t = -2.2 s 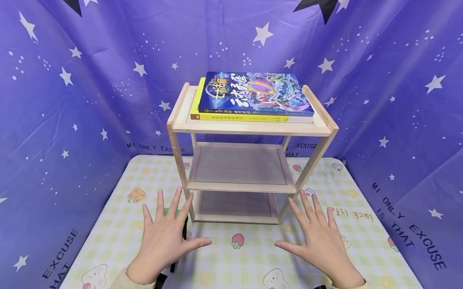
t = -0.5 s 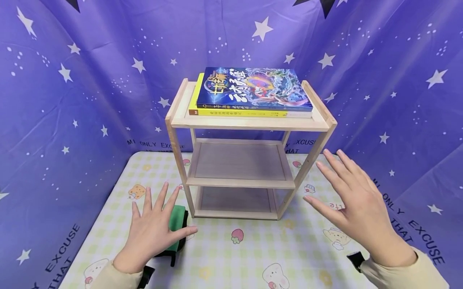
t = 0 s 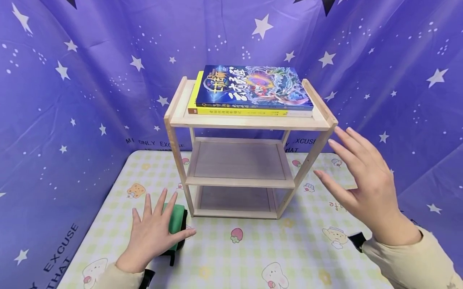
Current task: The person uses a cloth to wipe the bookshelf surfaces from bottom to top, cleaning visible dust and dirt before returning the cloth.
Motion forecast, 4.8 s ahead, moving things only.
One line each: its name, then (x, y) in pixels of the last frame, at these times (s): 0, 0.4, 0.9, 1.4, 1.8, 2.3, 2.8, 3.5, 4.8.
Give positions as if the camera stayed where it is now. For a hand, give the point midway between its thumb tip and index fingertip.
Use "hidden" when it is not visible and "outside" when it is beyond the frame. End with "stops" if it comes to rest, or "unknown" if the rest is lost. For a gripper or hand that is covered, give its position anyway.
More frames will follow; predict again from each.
green and black cloth: (175, 221) (175, 221) (175, 221) (175, 221) (173, 219) (173, 218) (175, 219) (181, 223) (209, 220)
left hand: (191, 210) (188, 214) (183, 220) (182, 225) (182, 226) (181, 225) (179, 224) (184, 227) (211, 226)
right hand: (332, 157) (335, 135) (323, 123) (321, 120) (326, 119) stops

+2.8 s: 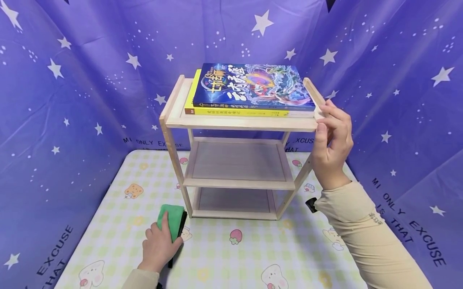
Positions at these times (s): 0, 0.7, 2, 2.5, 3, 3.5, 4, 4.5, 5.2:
green and black cloth: (172, 222) (178, 226) (206, 224) (214, 211) (215, 204) (215, 201) (218, 202) (221, 203) (225, 203)
left hand: (177, 225) (182, 229) (210, 228) (217, 215) (220, 206) (222, 202) (224, 207) (226, 208) (231, 209)

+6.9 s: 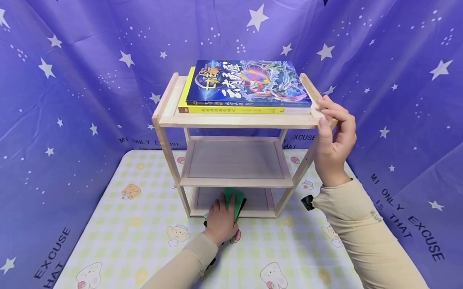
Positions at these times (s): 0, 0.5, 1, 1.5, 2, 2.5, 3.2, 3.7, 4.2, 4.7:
green and black cloth: (234, 202) (237, 202) (238, 202) (241, 202) (244, 202) (251, 203) (257, 206) stops
left hand: (239, 209) (243, 209) (244, 209) (246, 210) (250, 210) (257, 212) (266, 218) (272, 219) (269, 219) (266, 218)
right hand: (331, 114) (341, 97) (330, 94) stops

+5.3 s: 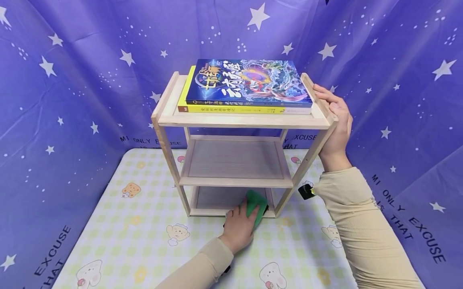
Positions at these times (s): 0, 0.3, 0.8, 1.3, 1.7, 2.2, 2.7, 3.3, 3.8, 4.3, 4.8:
green and black cloth: (255, 206) (253, 205) (249, 206) (247, 205) (243, 205) (241, 206) (235, 205) (229, 204) (223, 203) (218, 203) (212, 203)
left hand: (261, 218) (258, 218) (254, 217) (251, 217) (248, 217) (246, 217) (243, 217) (236, 216) (229, 214) (224, 212) (221, 211)

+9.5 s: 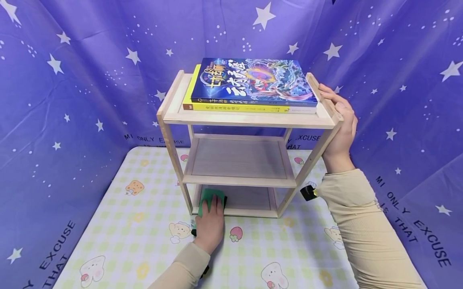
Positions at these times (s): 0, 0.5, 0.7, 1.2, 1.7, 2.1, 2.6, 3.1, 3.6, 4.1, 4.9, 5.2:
green and black cloth: (213, 201) (215, 201) (216, 201) (220, 202) (225, 201) (231, 203) (237, 203) (241, 203) (247, 203) (251, 204) (259, 205) (261, 207)
left hand: (223, 207) (226, 208) (227, 209) (231, 210) (237, 212) (242, 213) (248, 213) (252, 213) (258, 215) (262, 215) (270, 217) (272, 218)

